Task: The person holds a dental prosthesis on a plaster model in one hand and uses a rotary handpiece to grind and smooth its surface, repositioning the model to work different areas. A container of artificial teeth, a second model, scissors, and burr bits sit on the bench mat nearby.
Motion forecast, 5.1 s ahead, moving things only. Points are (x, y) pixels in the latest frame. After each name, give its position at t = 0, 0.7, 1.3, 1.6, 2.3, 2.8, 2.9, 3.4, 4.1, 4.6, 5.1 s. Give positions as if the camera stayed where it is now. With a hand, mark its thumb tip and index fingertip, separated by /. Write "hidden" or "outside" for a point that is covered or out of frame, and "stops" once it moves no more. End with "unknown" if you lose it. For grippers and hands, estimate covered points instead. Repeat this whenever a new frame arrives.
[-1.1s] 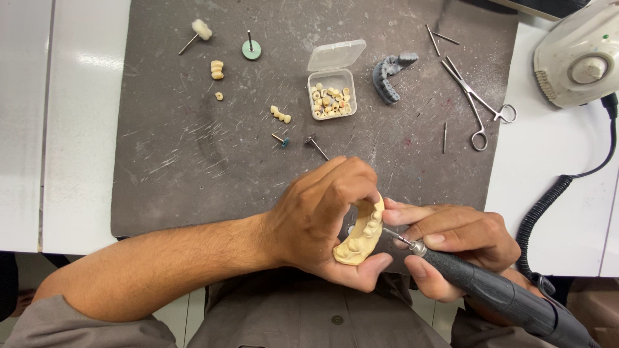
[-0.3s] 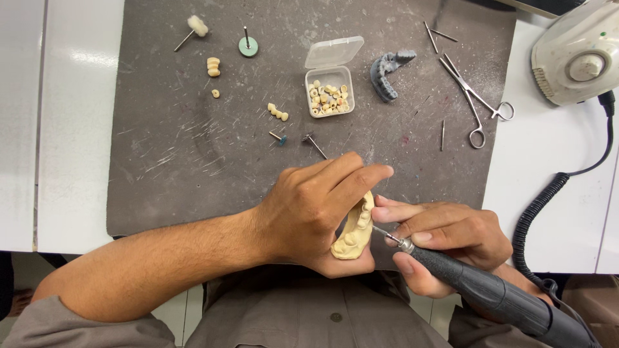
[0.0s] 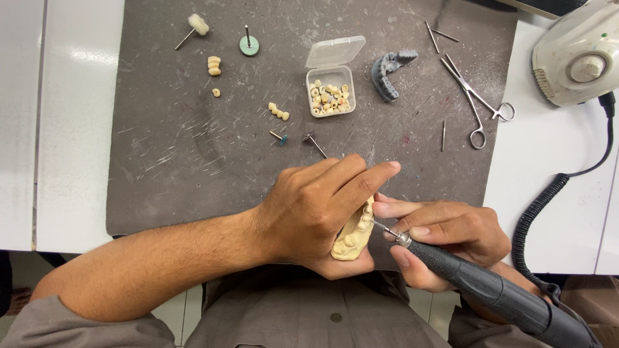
yellow plaster dental model: (357, 234) (358, 237) (372, 215) (371, 217) (370, 218) (369, 217) (370, 218) (370, 218) (370, 219) (371, 221) (364, 252)
dark gray rotary handpiece: (482, 285) (484, 286) (501, 267) (501, 268) (497, 274) (497, 273) (498, 274) (498, 274) (497, 276) (498, 277) (506, 283)
left hand: (366, 244)/(391, 163) (371, 242)/(389, 179) (382, 229)/(368, 179) (385, 222)/(370, 182) (384, 220)/(369, 185) (385, 221)/(368, 184) (384, 221)/(368, 184) (385, 220)/(367, 186) (387, 222)/(369, 186) (384, 222)/(370, 187) (382, 264)/(378, 208)
right hand: (396, 246)/(423, 225) (403, 250)/(426, 230) (417, 231)/(433, 211) (412, 231)/(429, 212) (407, 231)/(426, 213) (408, 230)/(425, 214) (407, 230)/(425, 214) (407, 231)/(425, 213) (408, 233)/(425, 214) (408, 232)/(429, 212) (432, 251)/(454, 228)

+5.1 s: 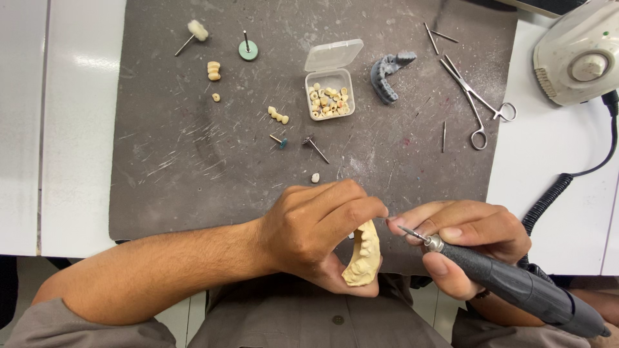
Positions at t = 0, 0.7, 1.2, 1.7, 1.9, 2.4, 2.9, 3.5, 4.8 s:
yellow plaster dental model: (365, 254) (368, 234) (356, 244) (356, 246) (355, 247) (352, 229) (349, 293) (357, 233) (348, 254)
dark gray rotary handpiece: (509, 284) (503, 279) (486, 300) (494, 299) (507, 293) (455, 302) (519, 273) (490, 285) (482, 290)
left hand: (383, 266)/(379, 210) (395, 247)/(388, 164) (371, 249)/(397, 185) (367, 253)/(401, 192) (362, 255)/(400, 193) (364, 237)/(391, 174) (370, 312)/(408, 236) (370, 239)/(385, 193) (357, 269)/(370, 225)
right hand: (434, 252)/(455, 230) (412, 246)/(434, 224) (401, 267)/(423, 247) (414, 269)/(441, 250) (440, 258)/(467, 235) (427, 308)/(425, 250) (542, 295)/(501, 234) (413, 254)/(431, 234) (396, 265)/(421, 247)

